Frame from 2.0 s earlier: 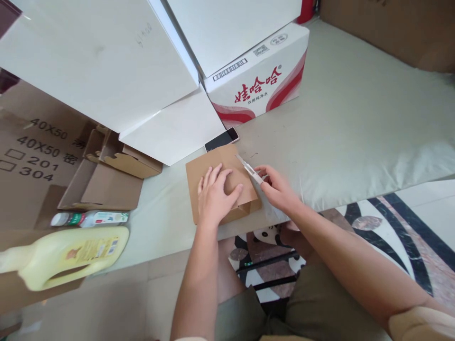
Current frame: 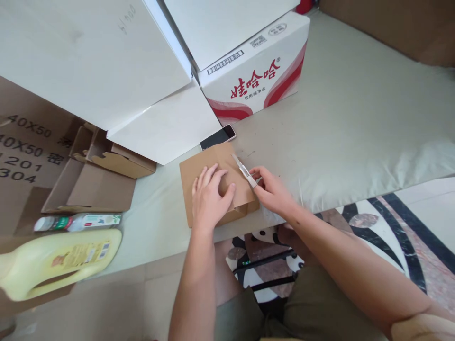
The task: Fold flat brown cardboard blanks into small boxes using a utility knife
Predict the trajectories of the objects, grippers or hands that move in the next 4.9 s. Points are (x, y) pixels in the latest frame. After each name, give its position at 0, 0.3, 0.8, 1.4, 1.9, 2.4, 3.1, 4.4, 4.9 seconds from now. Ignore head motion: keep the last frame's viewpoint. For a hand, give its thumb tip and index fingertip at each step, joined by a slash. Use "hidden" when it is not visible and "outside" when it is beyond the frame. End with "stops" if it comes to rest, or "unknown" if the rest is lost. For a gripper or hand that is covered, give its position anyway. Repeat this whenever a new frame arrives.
right hand: (255, 188)/(249, 177) (256, 188)/(249, 177) (255, 188)/(249, 178) (256, 189)/(249, 182) (255, 188)/(249, 182) (256, 189)/(248, 183) (254, 189)/(255, 190) (257, 186)/(253, 167) (257, 192)/(252, 182)

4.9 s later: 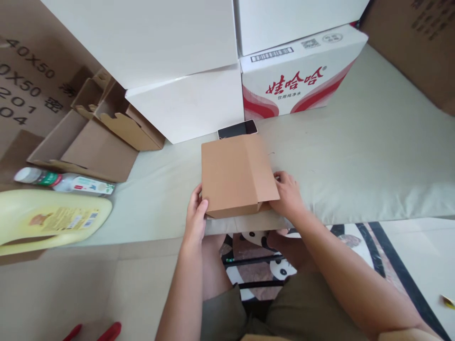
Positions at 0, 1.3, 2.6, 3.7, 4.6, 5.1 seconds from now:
small brown cardboard box: (236, 176) (225, 168) (238, 152) stops
white utility knife: hidden (279, 165) (253, 204) (263, 201) (266, 200) (296, 176)
left hand: (207, 198)/(205, 185) (204, 203)/(193, 189) (250, 150)/(249, 136) stops
right hand: (271, 193)/(265, 182) (275, 178)/(271, 183) (257, 212)/(254, 211) (268, 204)/(265, 212) (268, 203)/(264, 213) (305, 188)/(295, 183)

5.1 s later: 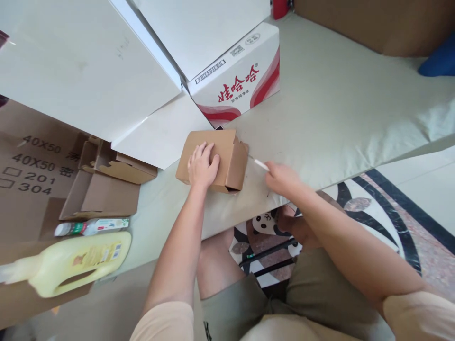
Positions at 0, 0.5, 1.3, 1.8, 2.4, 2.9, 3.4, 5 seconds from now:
small brown cardboard box: (212, 160) (212, 160) (210, 160) (202, 159) (207, 156) (218, 176) (207, 177) (239, 161)
white utility knife: (262, 165) (270, 155) (280, 165) stops
left hand: (216, 155)/(213, 144) (215, 158)/(212, 148) (239, 192)/(203, 183) (237, 193)/(205, 184) (175, 153)/(171, 154) (197, 157)/(197, 156) (200, 225)/(203, 223) (217, 199)/(211, 196)
right hand: (271, 172)/(266, 171) (267, 174)/(264, 158) (244, 183)/(238, 166) (238, 170)/(236, 148) (238, 165)/(237, 149) (244, 174)/(238, 177) (230, 193)/(230, 187) (236, 186)/(242, 184)

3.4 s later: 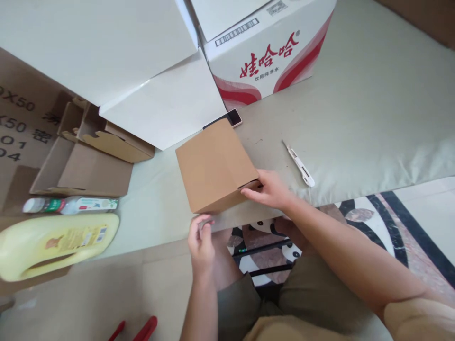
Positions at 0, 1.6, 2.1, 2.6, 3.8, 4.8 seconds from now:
small brown cardboard box: (216, 167) (257, 153) (251, 153) (249, 152) (235, 157) (222, 189)
left hand: (201, 222)/(204, 220) (225, 195)/(217, 189) (219, 187)/(208, 186) (219, 190)/(207, 188) (196, 184)/(200, 184) (184, 196)/(195, 194)
right hand: (242, 190)/(241, 183) (250, 183)/(254, 181) (257, 173)/(257, 173) (256, 173)/(256, 178) (277, 154)/(259, 164) (256, 169)/(256, 164)

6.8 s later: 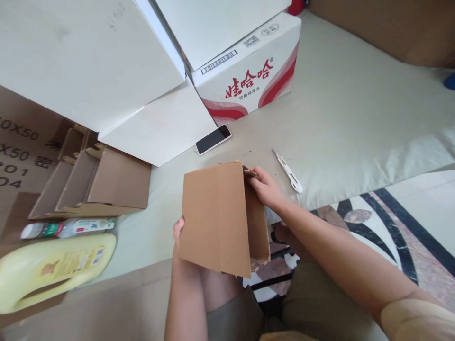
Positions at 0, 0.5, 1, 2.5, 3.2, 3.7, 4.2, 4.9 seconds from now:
small brown cardboard box: (221, 217) (219, 217) (225, 217) (209, 184) (223, 177) (223, 174) (222, 175) (220, 176)
right hand: (248, 178)/(246, 180) (247, 180)/(246, 181) (246, 181)/(240, 179) (243, 193)/(250, 193) (255, 170)/(266, 180) (257, 166)/(266, 178) (251, 174)/(253, 183) (247, 175)/(242, 178)

